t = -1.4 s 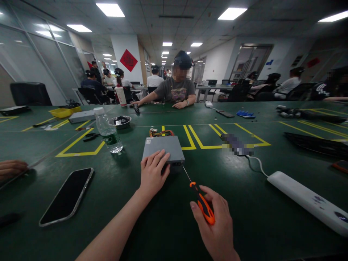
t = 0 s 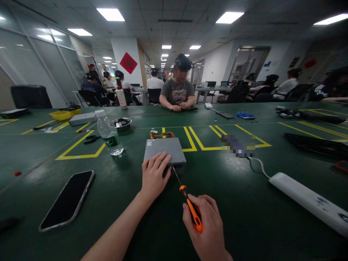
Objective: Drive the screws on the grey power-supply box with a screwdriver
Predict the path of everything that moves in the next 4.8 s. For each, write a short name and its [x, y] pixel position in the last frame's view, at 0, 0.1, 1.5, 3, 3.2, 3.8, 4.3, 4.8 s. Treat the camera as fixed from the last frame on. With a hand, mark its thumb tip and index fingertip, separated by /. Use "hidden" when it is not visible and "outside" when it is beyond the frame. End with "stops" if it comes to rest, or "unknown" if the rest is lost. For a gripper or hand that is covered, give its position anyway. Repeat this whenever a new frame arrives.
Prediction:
orange and black screwdriver: [188, 199] [187, 198] [185, 199] [187, 198] [187, 198] [185, 200] [199, 199] [199, 199]
right hand: [188, 205]/[186, 197] [187, 205]/[186, 197] [186, 208]/[184, 204] [183, 208]/[184, 195] [187, 207]/[183, 197] [183, 208]/[180, 200] [199, 207]/[194, 198] [197, 206]/[194, 197]

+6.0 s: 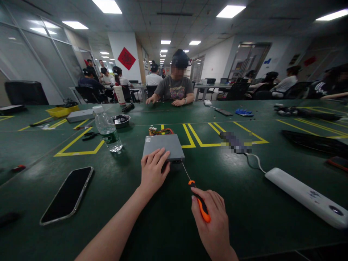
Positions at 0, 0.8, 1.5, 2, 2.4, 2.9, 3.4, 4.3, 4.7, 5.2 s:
orange and black screwdriver: [196, 192] [195, 192] [194, 193] [197, 192] [196, 190] [196, 190] [197, 191] [183, 193] stops
right hand: [196, 199]/[194, 191] [194, 200]/[196, 193] [192, 200]/[190, 193] [193, 200]/[195, 194] [193, 200]/[194, 192] [192, 199]/[196, 188] [194, 196]/[197, 187] [182, 198]/[181, 190] [179, 200]/[180, 191] [180, 201]/[180, 192]

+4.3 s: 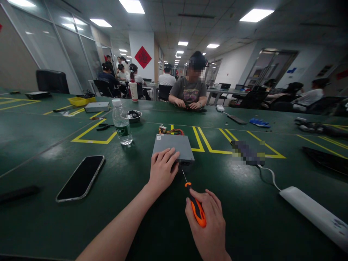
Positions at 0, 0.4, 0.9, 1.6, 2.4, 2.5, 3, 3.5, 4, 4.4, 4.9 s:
orange and black screwdriver: [192, 196] [191, 196] [190, 196] [190, 197] [190, 197] [191, 197] [191, 197] [190, 197] [203, 199] [204, 198] [203, 196]
right hand: [191, 201]/[190, 192] [188, 202]/[189, 193] [188, 203]/[189, 194] [185, 206]/[188, 195] [188, 204]/[187, 196] [186, 203]/[191, 192] [187, 203]/[190, 191] [188, 203]/[189, 193] [199, 208]/[198, 198] [201, 206]/[199, 196] [197, 206]/[198, 194]

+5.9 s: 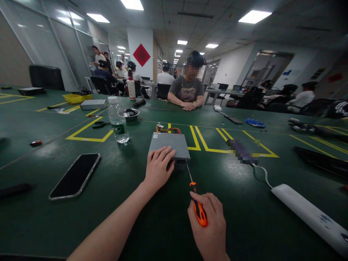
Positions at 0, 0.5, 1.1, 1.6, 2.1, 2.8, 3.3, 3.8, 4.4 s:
orange and black screwdriver: [196, 194] [196, 194] [197, 194] [196, 194] [196, 194] [186, 194] [183, 194] [186, 192] [183, 193]
right hand: [193, 202]/[192, 195] [193, 202]/[193, 195] [191, 200]/[195, 190] [190, 201]/[194, 192] [194, 201]/[195, 194] [185, 200]/[183, 194] [184, 202]/[178, 201] [186, 202]/[181, 198] [178, 210]/[178, 201]

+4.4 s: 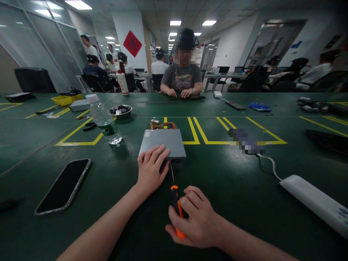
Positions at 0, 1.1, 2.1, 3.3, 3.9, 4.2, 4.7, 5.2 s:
orange and black screwdriver: [176, 200] [178, 201] [180, 200] [182, 201] [181, 201] [182, 201] [199, 200] [198, 199]
right hand: [170, 222]/[170, 211] [171, 225]/[172, 210] [182, 217]/[176, 212] [174, 217]/[174, 202] [175, 213]/[176, 199] [184, 210]/[179, 207] [196, 213]/[195, 209] [195, 210]/[193, 206]

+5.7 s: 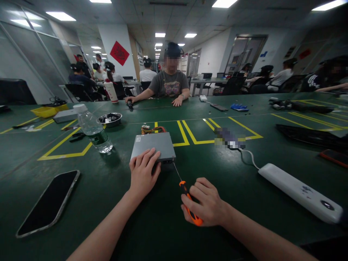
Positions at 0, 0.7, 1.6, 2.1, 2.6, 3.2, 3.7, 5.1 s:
orange and black screwdriver: [186, 194] [187, 193] [184, 196] [185, 195] [186, 194] [187, 193] [184, 198] [172, 197]
right hand: [184, 206]/[183, 200] [182, 211]/[183, 195] [183, 210]/[181, 202] [181, 211]/[181, 201] [181, 209]/[182, 197] [182, 211]/[182, 197] [186, 211]/[183, 207] [169, 220]/[168, 209]

